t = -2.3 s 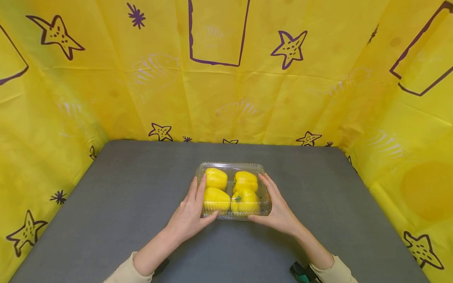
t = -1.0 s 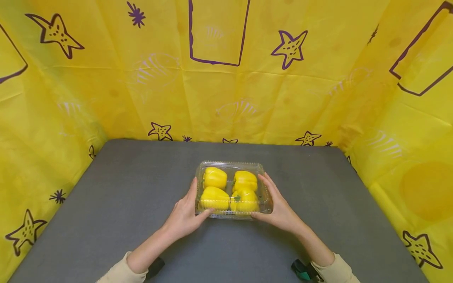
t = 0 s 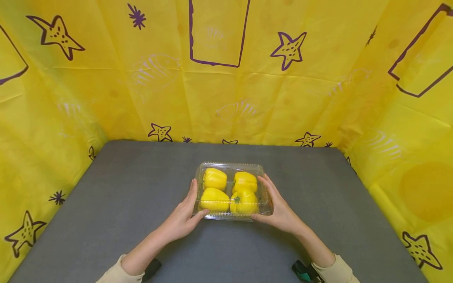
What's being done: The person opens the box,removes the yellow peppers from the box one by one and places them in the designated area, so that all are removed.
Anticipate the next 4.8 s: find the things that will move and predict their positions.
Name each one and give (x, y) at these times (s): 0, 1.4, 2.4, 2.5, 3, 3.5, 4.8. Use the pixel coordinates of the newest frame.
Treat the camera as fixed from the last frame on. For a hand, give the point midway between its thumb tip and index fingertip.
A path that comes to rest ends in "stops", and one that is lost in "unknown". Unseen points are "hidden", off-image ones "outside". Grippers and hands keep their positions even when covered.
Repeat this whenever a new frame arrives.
left hand: (199, 197) (196, 198) (195, 195) (195, 194) (196, 188) (202, 190) (205, 201)
right hand: (252, 198) (252, 198) (254, 196) (255, 194) (257, 171) (258, 151) (259, 168)

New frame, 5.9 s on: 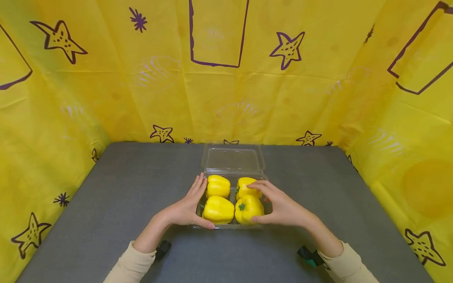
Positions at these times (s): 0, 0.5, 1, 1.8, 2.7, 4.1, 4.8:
yellow bell pepper: (249, 210) (249, 208) (249, 208) (250, 206) (257, 195) (282, 168) (284, 164)
right hand: (247, 205) (244, 212) (244, 211) (245, 209) (255, 194) (285, 162) (286, 157)

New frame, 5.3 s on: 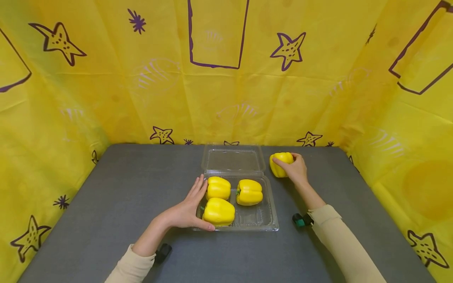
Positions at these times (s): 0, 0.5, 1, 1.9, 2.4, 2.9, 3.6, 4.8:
right hand: (282, 157) (279, 156) (277, 155) (276, 156) (278, 155) (279, 156) (263, 169) (244, 194)

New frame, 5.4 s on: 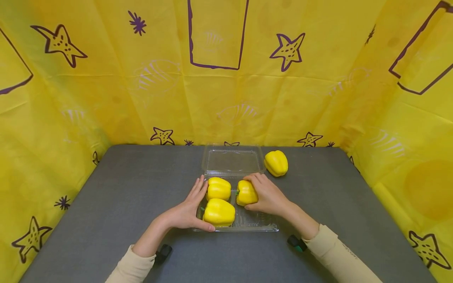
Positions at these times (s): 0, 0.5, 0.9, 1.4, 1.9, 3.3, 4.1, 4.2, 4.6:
yellow bell pepper: (249, 193) (249, 192) (248, 193) (248, 190) (252, 188) (275, 172) (292, 166) (295, 166) (300, 165)
right hand: (242, 195) (241, 195) (242, 196) (243, 193) (247, 190) (274, 171) (292, 164) (295, 163) (301, 162)

